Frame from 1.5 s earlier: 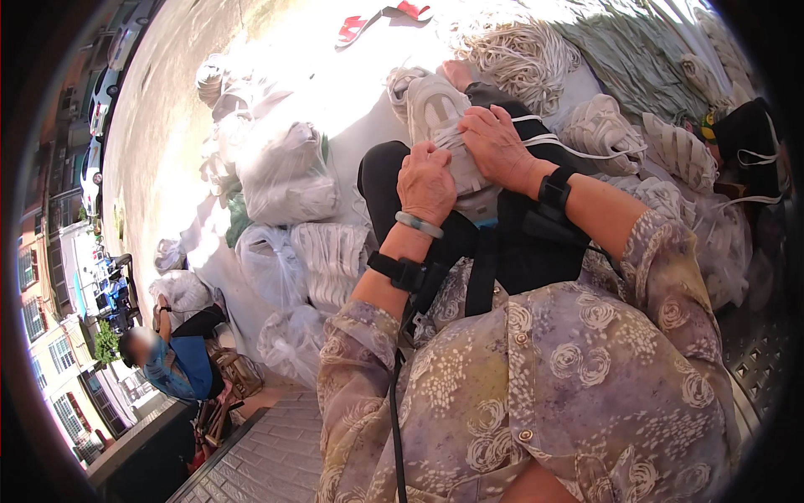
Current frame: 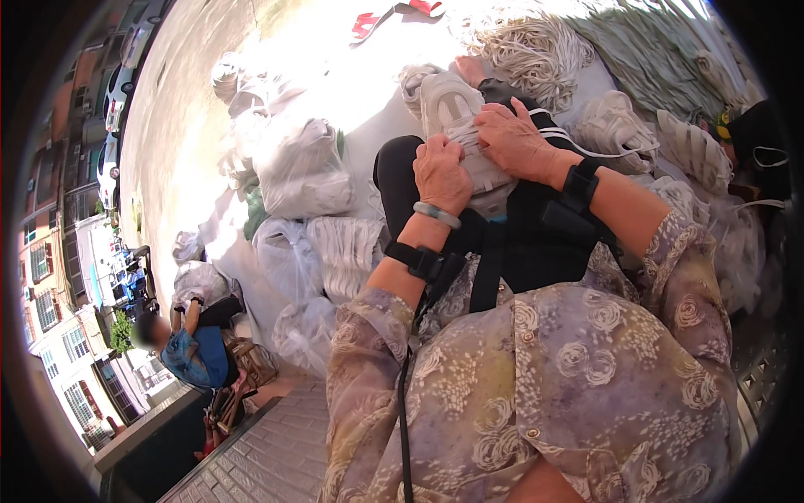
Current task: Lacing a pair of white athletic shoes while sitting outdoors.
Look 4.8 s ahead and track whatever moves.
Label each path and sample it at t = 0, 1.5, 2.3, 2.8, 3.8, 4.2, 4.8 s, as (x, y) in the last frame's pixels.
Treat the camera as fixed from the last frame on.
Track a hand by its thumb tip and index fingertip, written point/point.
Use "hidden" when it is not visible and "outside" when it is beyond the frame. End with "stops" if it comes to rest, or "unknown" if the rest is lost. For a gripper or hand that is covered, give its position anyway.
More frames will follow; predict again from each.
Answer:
left hand: (453, 162)/(461, 156) (471, 164)/(470, 154) (470, 162)/(469, 152) (458, 164)/(455, 155) (460, 165)/(458, 155) (460, 161)/(460, 154) (449, 159)/(444, 150)
right hand: (494, 146)/(485, 139) (486, 149)/(481, 142) (489, 153)/(479, 140) (483, 148)/(478, 148) (481, 148)/(477, 149) (479, 150)/(470, 142) (493, 149)/(488, 148)

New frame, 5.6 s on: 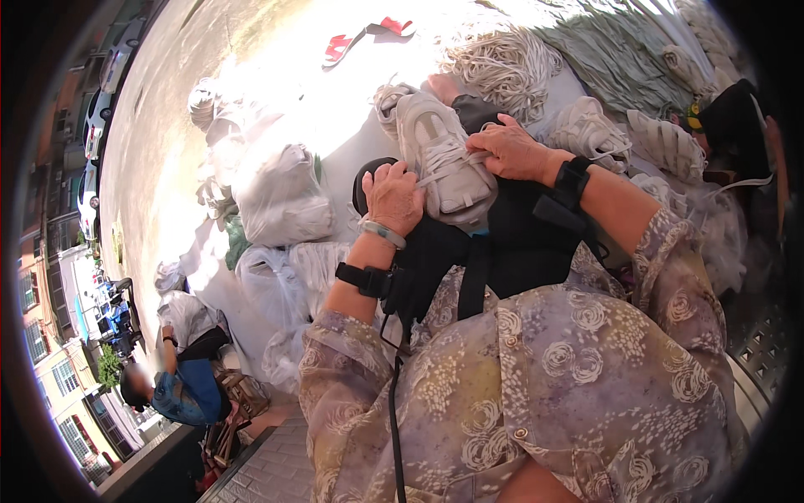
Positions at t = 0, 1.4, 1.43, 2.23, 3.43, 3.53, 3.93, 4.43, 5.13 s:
flat white shoelace: (446, 161) (455, 160) (455, 160) (451, 160) (457, 163) (462, 158) (440, 163) stops
left hand: (419, 192)/(413, 182) (424, 192)/(417, 193) (425, 191)/(418, 193) (436, 177)/(432, 182) (436, 180)/(431, 185) (436, 176)/(429, 182) (330, 223)/(328, 231) (301, 261)/(306, 270) (388, 192)/(382, 185)
right hand: (492, 157)/(474, 151) (485, 119)/(484, 130) (489, 111)/(486, 124) (485, 110)/(479, 120) (493, 132)/(501, 139) (500, 132)/(509, 139) (462, 157)/(458, 153) (496, 164)/(500, 160) (467, 164)/(470, 164)

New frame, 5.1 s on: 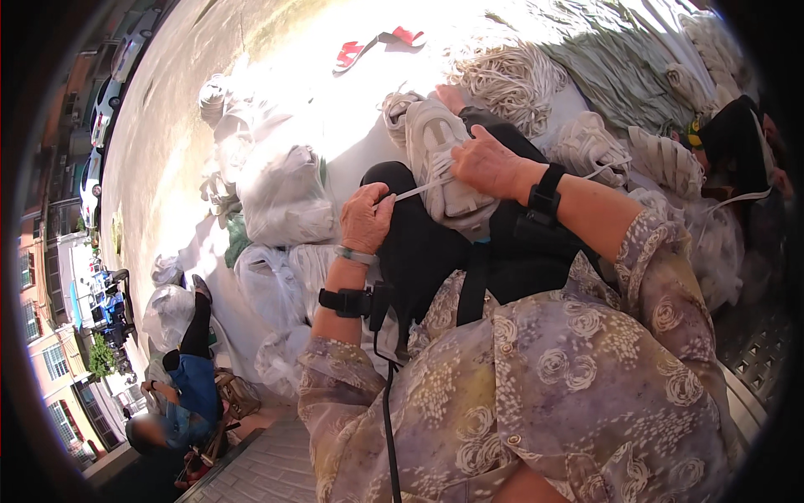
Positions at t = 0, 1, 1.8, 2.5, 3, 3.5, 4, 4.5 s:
left hand: (390, 197)/(385, 190) (413, 197)/(409, 190) (414, 197)/(411, 191) (419, 196)/(413, 192) (420, 189)/(413, 192) (377, 185)/(379, 187) (349, 226)/(351, 228) (325, 244)/(325, 241)
right hand: (468, 174)/(471, 173) (473, 156)/(470, 151) (469, 150)/(471, 148) (471, 165)/(476, 164) (476, 165)/(484, 163) (471, 166)/(469, 156) (485, 162)/(481, 157) (523, 160)/(528, 159)

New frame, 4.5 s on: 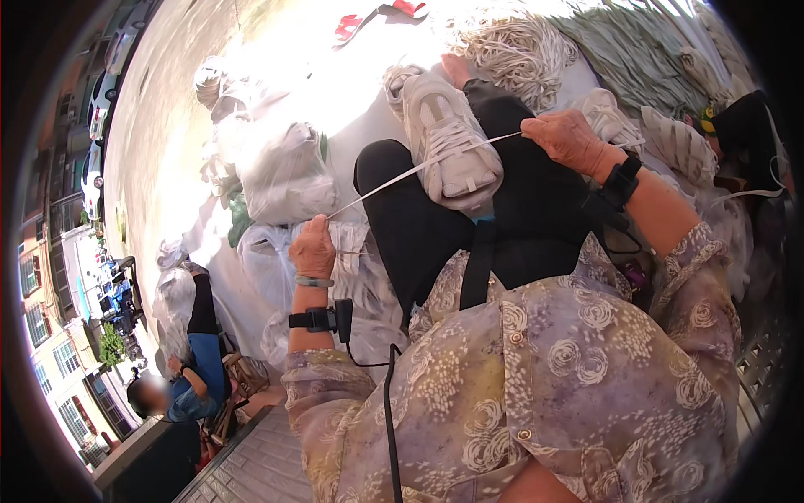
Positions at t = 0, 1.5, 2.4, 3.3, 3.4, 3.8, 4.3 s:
left hand: (324, 223)/(324, 221) (394, 143)/(399, 141) (419, 167)/(422, 174) (425, 158)/(426, 167) (425, 159)/(426, 167) (434, 155)/(425, 161) (446, 171)/(428, 155)
right hand: (531, 136)/(536, 135) (476, 131)/(477, 139) (485, 135)/(489, 138) (484, 141)/(496, 139) (486, 140)/(497, 139) (488, 136)/(496, 139) (467, 154)/(469, 150)

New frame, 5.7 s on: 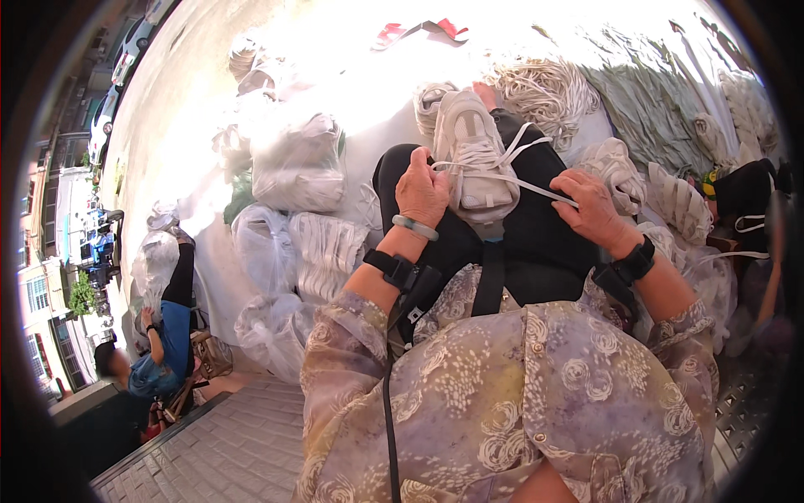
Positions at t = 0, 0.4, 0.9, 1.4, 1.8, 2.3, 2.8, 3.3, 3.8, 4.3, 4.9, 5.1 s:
white athletic shoe: (474, 156) (470, 156) (473, 155) (469, 157) (471, 154) (469, 147) (466, 143) (465, 142) (477, 158) stops
left hand: (443, 172)/(434, 164) (431, 164)/(429, 161) (450, 157)/(459, 160) (446, 178)/(448, 170) (459, 189)/(443, 182) (480, 177)/(480, 170) (481, 173)/(479, 169) (482, 173)/(480, 165) (450, 185)/(449, 175) (335, 244)/(330, 243) (448, 184)/(444, 183) (456, 185)/(451, 186)
right hand: (561, 205)/(559, 189) (529, 198)/(527, 184) (532, 197)/(531, 194) (575, 217)/(577, 210) (508, 196)/(506, 170) (496, 193)/(503, 165) (492, 180)/(497, 177) (493, 178)/(494, 177) (505, 182)/(506, 171) (510, 178)/(505, 161) (508, 152)/(507, 159) (502, 151)/(501, 158)

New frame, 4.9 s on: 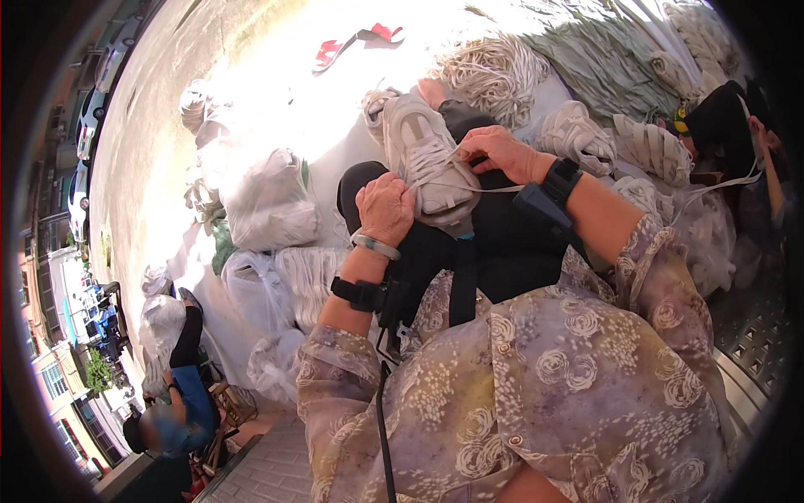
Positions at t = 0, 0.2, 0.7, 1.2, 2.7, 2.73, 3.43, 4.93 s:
left hand: (409, 194)/(406, 194) (415, 194)/(411, 196) (418, 197)/(413, 202) (417, 199)/(412, 202) (301, 268)/(301, 268) (297, 271)/(297, 271) (401, 223)/(406, 232) (400, 179)/(397, 179)
right hand: (460, 147)/(462, 154) (454, 147)/(455, 155) (444, 140)/(440, 148) (458, 143)/(461, 154) (605, 136)/(604, 133) (614, 135)/(612, 132) (481, 176)/(485, 190) (465, 160)/(473, 155)

